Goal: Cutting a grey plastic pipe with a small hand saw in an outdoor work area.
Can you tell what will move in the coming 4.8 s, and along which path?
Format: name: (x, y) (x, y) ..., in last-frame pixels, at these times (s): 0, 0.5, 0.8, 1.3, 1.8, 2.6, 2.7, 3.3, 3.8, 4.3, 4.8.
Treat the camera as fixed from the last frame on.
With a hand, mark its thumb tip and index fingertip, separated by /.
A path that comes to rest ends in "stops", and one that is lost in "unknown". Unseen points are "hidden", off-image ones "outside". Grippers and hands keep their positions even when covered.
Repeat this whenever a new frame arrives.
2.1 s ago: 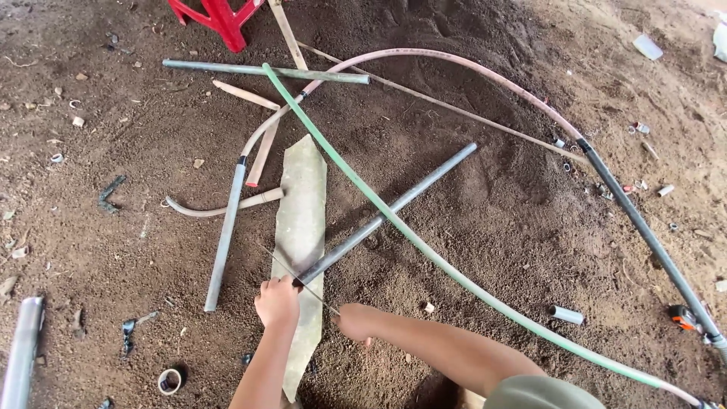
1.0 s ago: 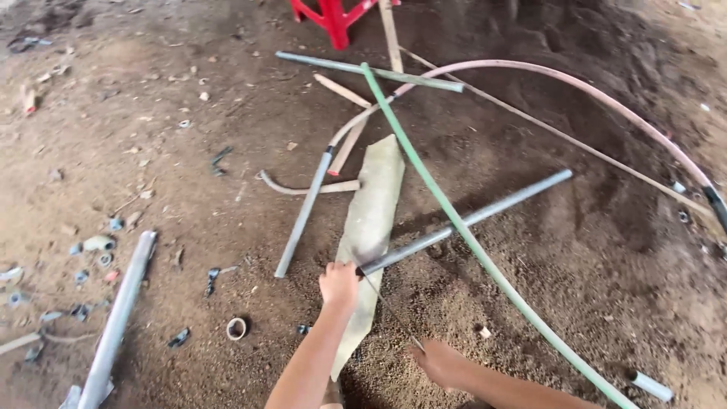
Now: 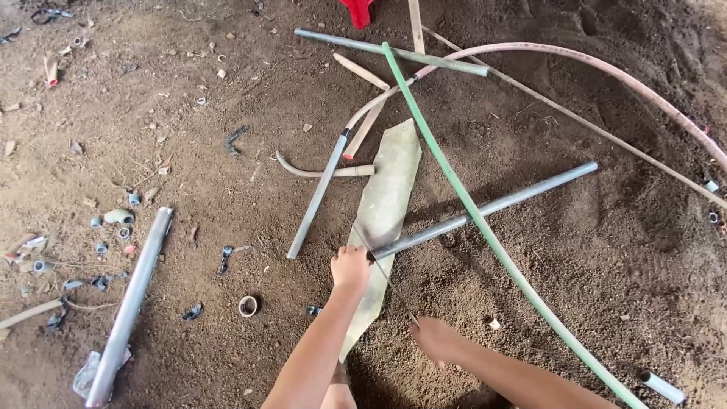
thin hand saw blade: (384, 274) (390, 280) (370, 250) (372, 251) (372, 253) (373, 254) (364, 241) (374, 260) (367, 247) (351, 221) (374, 263)
right hand: (413, 327)/(417, 346) (426, 331)/(429, 361) (396, 286)/(399, 318) (399, 296)/(401, 329) (396, 302)/(397, 332) (398, 302)/(401, 336) (389, 289)/(392, 322) (395, 308)/(400, 340) (389, 296)/(387, 326) (369, 267)/(370, 300) (392, 321)/(393, 358)

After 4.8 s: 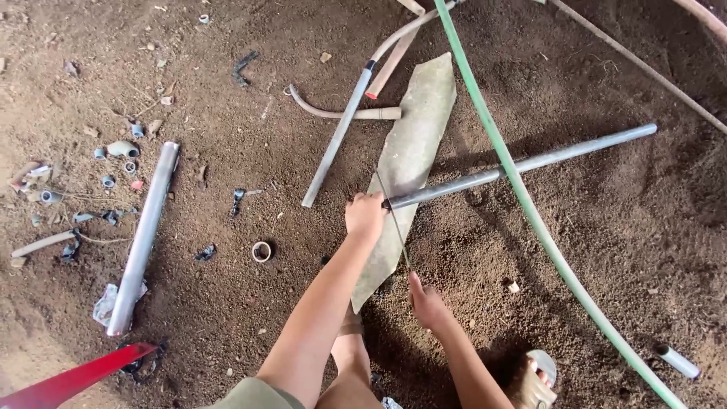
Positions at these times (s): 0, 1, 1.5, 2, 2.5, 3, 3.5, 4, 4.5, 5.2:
thin hand saw blade: (393, 216) (395, 212) (381, 184) (376, 173) (393, 216) (377, 170) (394, 212) (377, 171) (389, 203) (395, 215)
right hand: (409, 276)/(406, 310) (409, 265)/(409, 296) (396, 238)/(393, 266) (395, 227)/(391, 257) (410, 265)/(408, 296) (398, 248)/(395, 231) (408, 264)/(412, 292) (395, 245)/(395, 235) (405, 251)/(406, 280) (411, 263)/(409, 303)

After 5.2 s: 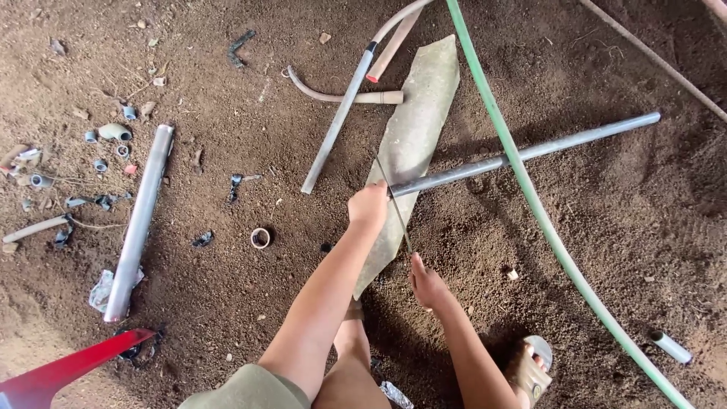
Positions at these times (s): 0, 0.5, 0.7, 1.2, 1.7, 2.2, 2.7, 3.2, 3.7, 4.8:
thin hand saw blade: (394, 203) (376, 159) (384, 175) (384, 180) (390, 200) (380, 165) (396, 206) (376, 161) (391, 198) (385, 178)
right hand: (410, 252)/(407, 292) (394, 245)/(394, 219) (405, 258)/(402, 234) (400, 231)/(402, 257) (404, 263)/(404, 271) (399, 230)/(395, 232) (416, 261)/(417, 299) (391, 211)/(393, 237) (407, 248)/(405, 283) (398, 248)/(400, 254)

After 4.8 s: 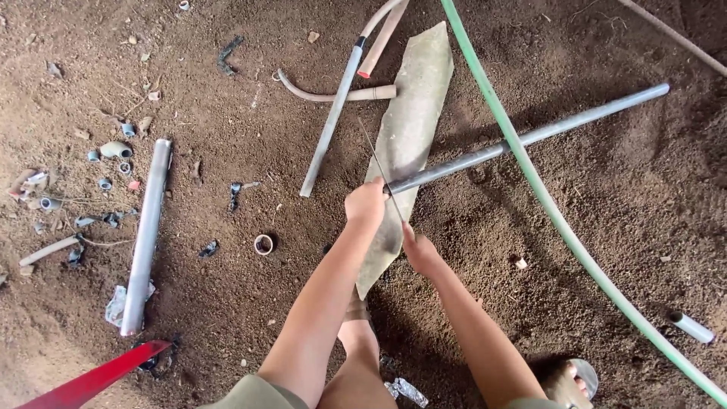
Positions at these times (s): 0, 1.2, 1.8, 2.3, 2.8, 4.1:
right hand: (401, 244)/(405, 249) (408, 222)/(401, 250) (409, 224)/(405, 239) (408, 223)/(400, 238) (407, 221)/(398, 239) (396, 224)/(402, 242)

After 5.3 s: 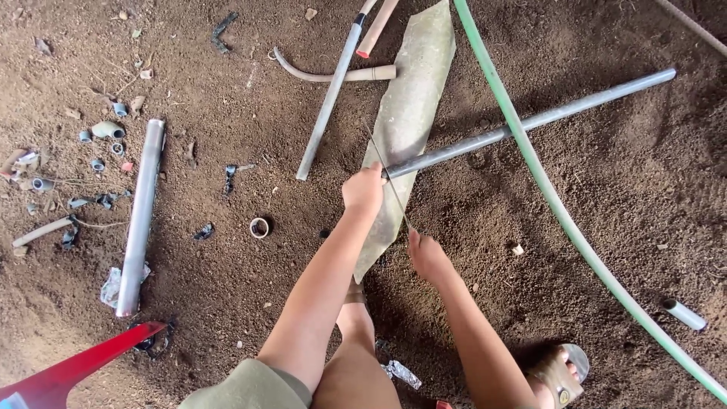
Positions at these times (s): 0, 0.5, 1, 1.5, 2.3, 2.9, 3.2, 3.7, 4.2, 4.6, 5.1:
thin hand saw blade: (389, 177) (381, 157) (379, 158) (391, 182) (391, 183) (393, 182) (381, 162) (394, 189) (378, 161) (381, 164) (393, 188)
right hand: (407, 233)/(409, 258) (405, 240)/(407, 222) (400, 201)/(398, 236) (414, 243)/(408, 267) (413, 240)/(414, 272) (419, 241)/(416, 261) (403, 220)/(405, 233) (413, 246)/(417, 270) (408, 237)/(399, 214) (402, 223)/(408, 239) (415, 243)/(413, 274)

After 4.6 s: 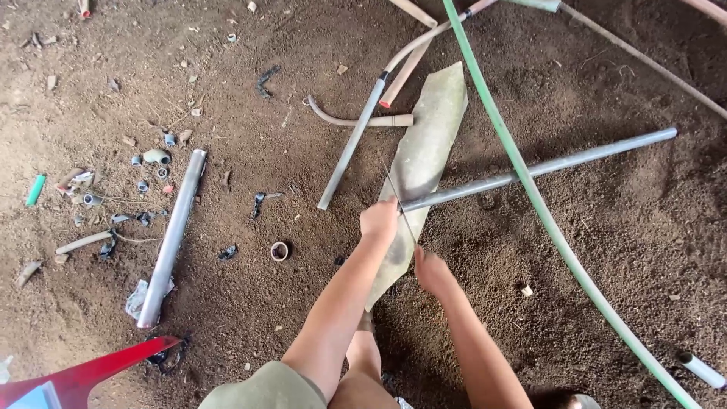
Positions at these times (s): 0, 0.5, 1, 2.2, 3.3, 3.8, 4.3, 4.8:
thin hand saw blade: (399, 201) (408, 224) (400, 200) (392, 184) (406, 217) (404, 216) (395, 191) (392, 184)
right hand: (415, 258)/(421, 274) (428, 278)/(424, 309) (415, 278)/(419, 257) (410, 249)/(413, 250) (424, 284)/(423, 290) (419, 273)/(418, 289) (411, 264)/(410, 251) (411, 234)/(410, 256)

